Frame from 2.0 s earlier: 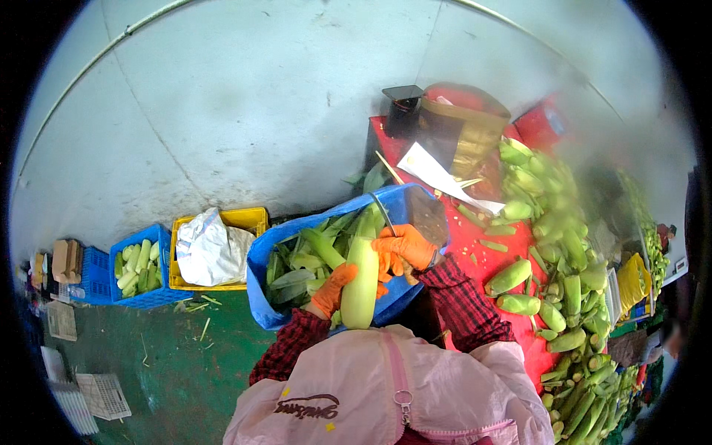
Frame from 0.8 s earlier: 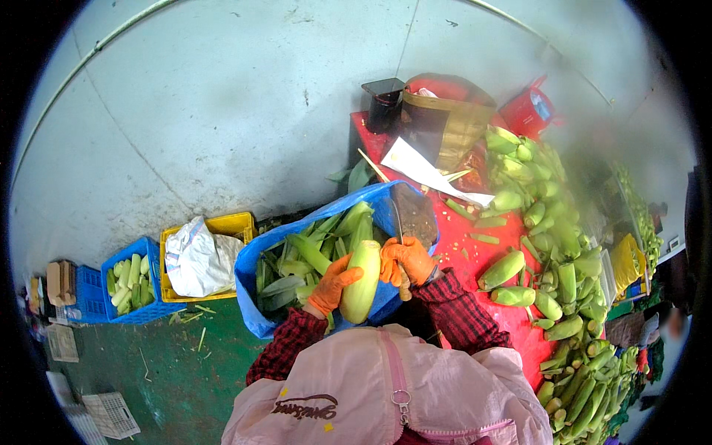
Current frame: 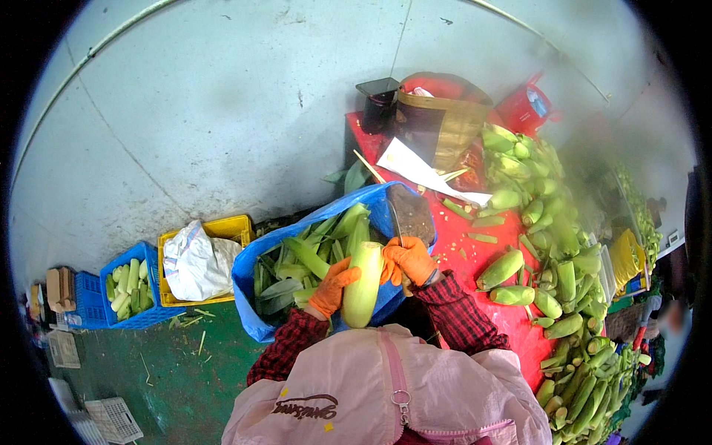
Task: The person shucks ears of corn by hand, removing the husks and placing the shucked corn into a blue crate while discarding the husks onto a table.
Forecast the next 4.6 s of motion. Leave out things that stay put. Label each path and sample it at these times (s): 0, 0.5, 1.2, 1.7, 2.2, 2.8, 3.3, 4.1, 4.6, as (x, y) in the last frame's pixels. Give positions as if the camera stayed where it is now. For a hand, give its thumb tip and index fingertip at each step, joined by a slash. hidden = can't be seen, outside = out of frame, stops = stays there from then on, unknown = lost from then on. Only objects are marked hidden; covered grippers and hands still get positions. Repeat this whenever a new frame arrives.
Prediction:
pale green ear of corn: (363, 285) (341, 260) (340, 230) (357, 252) (352, 249) (323, 241) (347, 259) (316, 231) (370, 254)
small knife with wooden handle: (399, 247) (426, 255) (400, 252) (397, 245) (393, 237) (399, 233) (382, 240) (399, 238) (410, 254)
left hand: (356, 272)/(370, 262) (322, 242)/(341, 226) (328, 217)/(342, 214) (356, 240)/(359, 229) (353, 236)/(358, 227) (307, 225)/(312, 198) (334, 242)/(353, 213) (302, 216)/(307, 203) (377, 277)/(375, 215)
right hand: (384, 250)/(382, 258) (417, 252)/(419, 258) (352, 263)/(359, 248) (371, 244)/(375, 252) (375, 250)/(371, 253) (378, 229)/(377, 225) (364, 245)/(362, 251) (376, 231)/(373, 228) (380, 261)/(384, 261)

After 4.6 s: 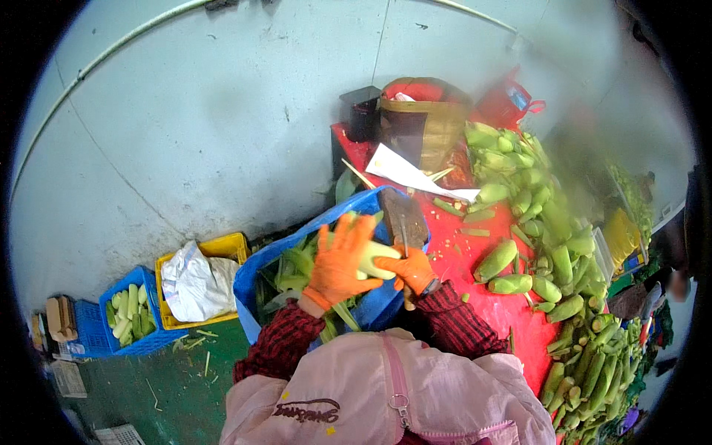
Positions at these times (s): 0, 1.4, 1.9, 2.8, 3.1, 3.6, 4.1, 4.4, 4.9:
pale green ear of corn: (367, 257) (356, 279) (459, 351) hidden hidden hidden hidden hidden hidden
green ear of corn: (511, 285) (511, 285) (511, 285) (506, 285) (520, 279) (431, 256) (360, 266) (357, 271) (358, 281)
small knife with wooden handle: (406, 254) (423, 265) (455, 375) (494, 318) (502, 303) (477, 253) (379, 284) stops
left hand: (376, 280)/(368, 219) (372, 289)/(372, 258) (444, 284)/(452, 282) (385, 262)/(389, 262) (379, 264)/(378, 256) (423, 276)/(424, 233) (338, 245)/(361, 242) (335, 250)/(358, 245) (337, 254)/(361, 249)
right hand: (378, 263)/(381, 263) (412, 277)/(412, 262) (447, 368)/(437, 358) (502, 278)/(494, 287) (520, 278)/(507, 281) (470, 245)/(445, 248) (390, 276)/(367, 240) (376, 287)/(367, 243) (365, 293)/(355, 262)

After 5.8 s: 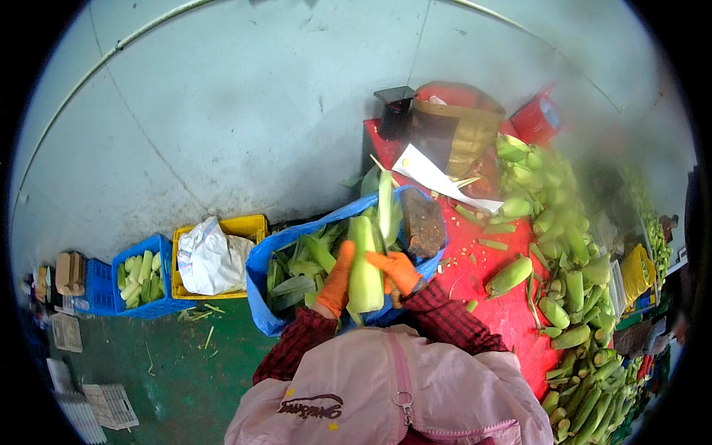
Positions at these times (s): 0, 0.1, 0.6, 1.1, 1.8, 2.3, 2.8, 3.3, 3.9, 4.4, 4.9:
green ear of corn: (364, 265) (368, 265) (378, 271) (369, 259) (363, 263) (472, 350) hidden hidden hidden hidden hidden
plump green ear of corn: (508, 277) (508, 277) (508, 277) (508, 277) (508, 277) (508, 277) (508, 277) (509, 272) (385, 256) (370, 268) (362, 272)
small knife with wooden handle: (392, 278) (394, 266) (405, 262) (405, 264) (399, 239) hidden hidden hidden (445, 296) (386, 291) (398, 282)
left hand: (342, 248)/(369, 246) (362, 247)/(369, 239) (372, 252)/(380, 248) (376, 255)/(380, 247) (359, 250)/(366, 241) (382, 252)/(394, 254) (395, 252)/(403, 255) (388, 264)/(389, 261) (386, 249)/(387, 236) (354, 242)/(379, 244) (344, 247)/(370, 250)
right hand: (370, 255)/(368, 265) (368, 261)/(372, 268) (391, 262)/(387, 262) (390, 265)/(385, 265) (368, 244)/(374, 237) (466, 350)/(465, 341) (497, 348)/(501, 348) (502, 272)/(497, 279) (431, 300)/(413, 296) (396, 280)/(378, 242) (380, 289)/(384, 247)

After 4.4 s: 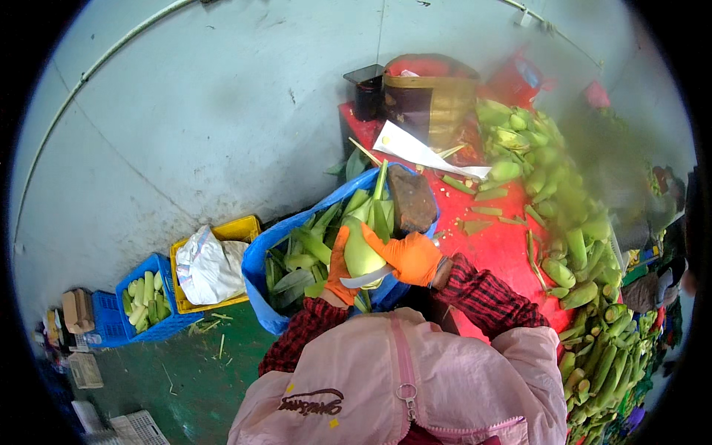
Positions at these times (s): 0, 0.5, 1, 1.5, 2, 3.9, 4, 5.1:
plump green ear of corn: (363, 253) (355, 257) (351, 260) (356, 258) (354, 257) (367, 248) (366, 248) (357, 239)
small knife with wooden handle: (383, 274) (393, 263) (386, 268) (381, 273) hidden (400, 244) (398, 244) (396, 229)
left hand: (343, 228)/(369, 226) (334, 234)/(362, 234) (331, 238)/(360, 238) (338, 233)/(365, 231) (331, 236)/(359, 235) (366, 238)/(368, 230) (368, 238)/(368, 230) (378, 239)/(355, 214)
right hand: (391, 261)/(367, 225) (376, 272)/(373, 229) (411, 181)/(410, 177) (388, 255)/(352, 230) (378, 252)/(369, 227) (384, 243)/(380, 241) (383, 244)/(379, 242) (367, 216)/(373, 225)

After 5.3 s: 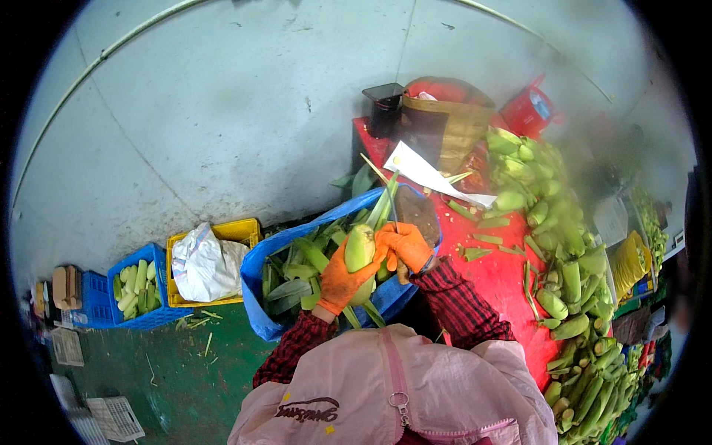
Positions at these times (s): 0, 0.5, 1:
plump green ear of corn: (359, 260) (358, 278) (366, 290)
small knife with wooden handle: (399, 247) (393, 274) (391, 277)
left hand: (379, 262)/(364, 238) (375, 276)/(365, 256) (385, 294)/(376, 272)
right hand: (379, 234)/(376, 242) (389, 281)/(380, 269) (393, 280)/(388, 271)

